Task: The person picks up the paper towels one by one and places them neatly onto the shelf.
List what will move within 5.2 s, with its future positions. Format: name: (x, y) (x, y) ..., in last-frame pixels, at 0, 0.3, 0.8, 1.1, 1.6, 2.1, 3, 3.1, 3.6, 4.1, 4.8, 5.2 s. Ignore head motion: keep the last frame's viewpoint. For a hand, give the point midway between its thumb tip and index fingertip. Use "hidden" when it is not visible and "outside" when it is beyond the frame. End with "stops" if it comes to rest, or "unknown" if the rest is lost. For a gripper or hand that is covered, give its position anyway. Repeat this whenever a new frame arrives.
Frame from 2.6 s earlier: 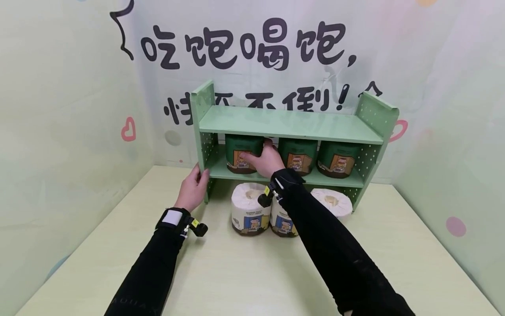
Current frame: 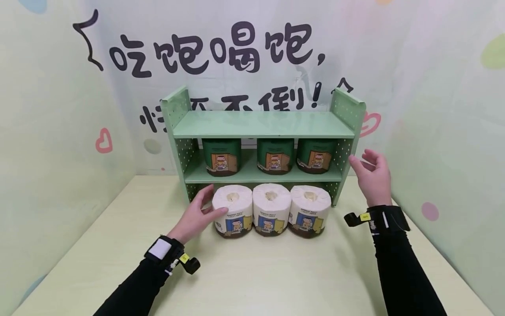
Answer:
white-wrapped paper roll: (233, 212) (233, 212) (233, 211) (232, 212) (232, 215) (230, 218) (230, 207) (233, 207) (248, 188) (269, 154) (282, 123) (288, 118)
left hand: (213, 196) (218, 200) (220, 201) (221, 204) (220, 207) (219, 208) (218, 196) (221, 195) (236, 174) (255, 139) (269, 108) (276, 104)
right hand: (351, 152) (341, 161) (331, 167) stops

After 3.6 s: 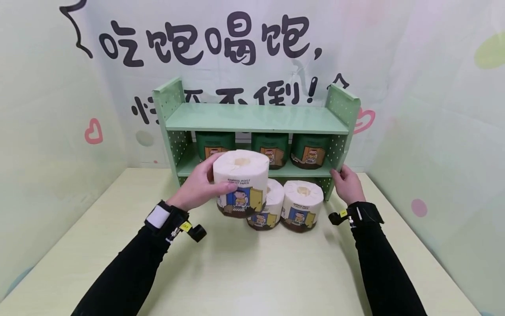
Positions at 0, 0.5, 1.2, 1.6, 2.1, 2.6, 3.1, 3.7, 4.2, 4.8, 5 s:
white-wrapped paper roll: (241, 183) (262, 149) (277, 118) (284, 114) (287, 110) (292, 106) (299, 104) (310, 101) stops
left hand: (229, 169) (249, 134) (264, 103) (271, 99) (271, 97) (278, 94) (278, 94) (287, 102) (291, 104) (274, 119) (266, 133)

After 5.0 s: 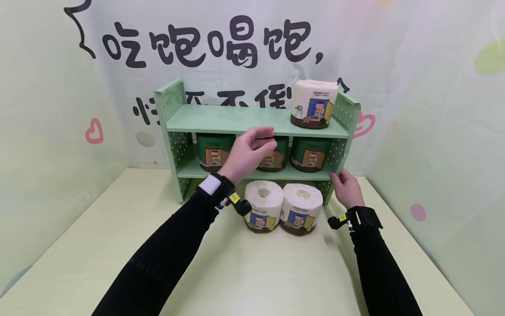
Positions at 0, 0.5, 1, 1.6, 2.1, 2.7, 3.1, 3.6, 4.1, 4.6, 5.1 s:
left hand: (267, 136) (251, 168) (243, 182) (247, 197) (250, 202) (250, 203) (250, 204) (249, 201) (249, 196) (251, 192) (251, 185)

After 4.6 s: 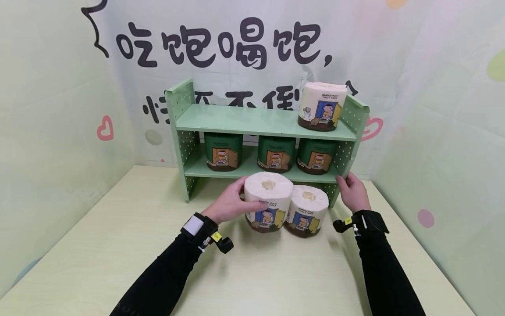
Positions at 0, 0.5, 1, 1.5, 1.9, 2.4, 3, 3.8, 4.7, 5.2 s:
white-wrapped paper roll: (267, 202) (270, 197) (270, 182) (273, 161) (275, 142) (273, 124) (273, 118) (273, 112) (274, 105) (275, 104)
left hand: (257, 192) (257, 185) (257, 170) (260, 147) (260, 128) (259, 110) (259, 106) (259, 100) (261, 97) (260, 96)

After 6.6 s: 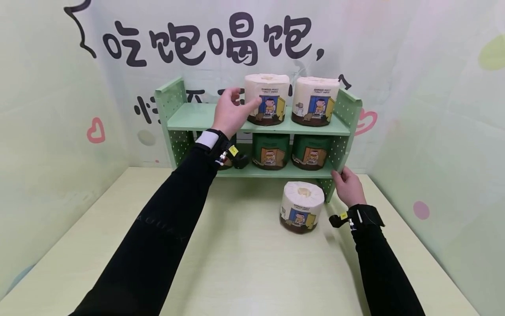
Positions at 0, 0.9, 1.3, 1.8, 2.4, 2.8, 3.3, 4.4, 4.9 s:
left hand: (242, 93) (255, 116) (266, 139) (274, 170) (280, 187) (283, 195) (283, 198) (282, 202) (281, 202)

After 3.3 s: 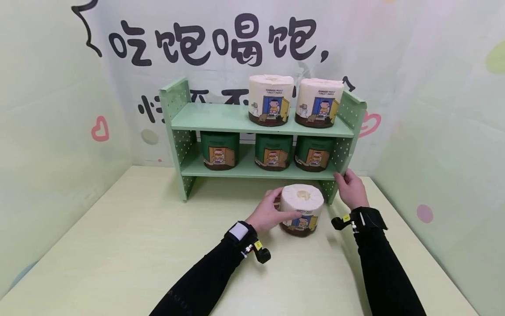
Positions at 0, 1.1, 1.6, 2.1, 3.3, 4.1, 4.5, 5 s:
white-wrapped paper roll: (301, 210) (296, 213) (296, 213) (292, 215) (280, 199) (243, 154) (228, 133) (215, 109)
left hand: (285, 199) (284, 203) (283, 203) (281, 204) (264, 185) (226, 138) (211, 114) (197, 93)

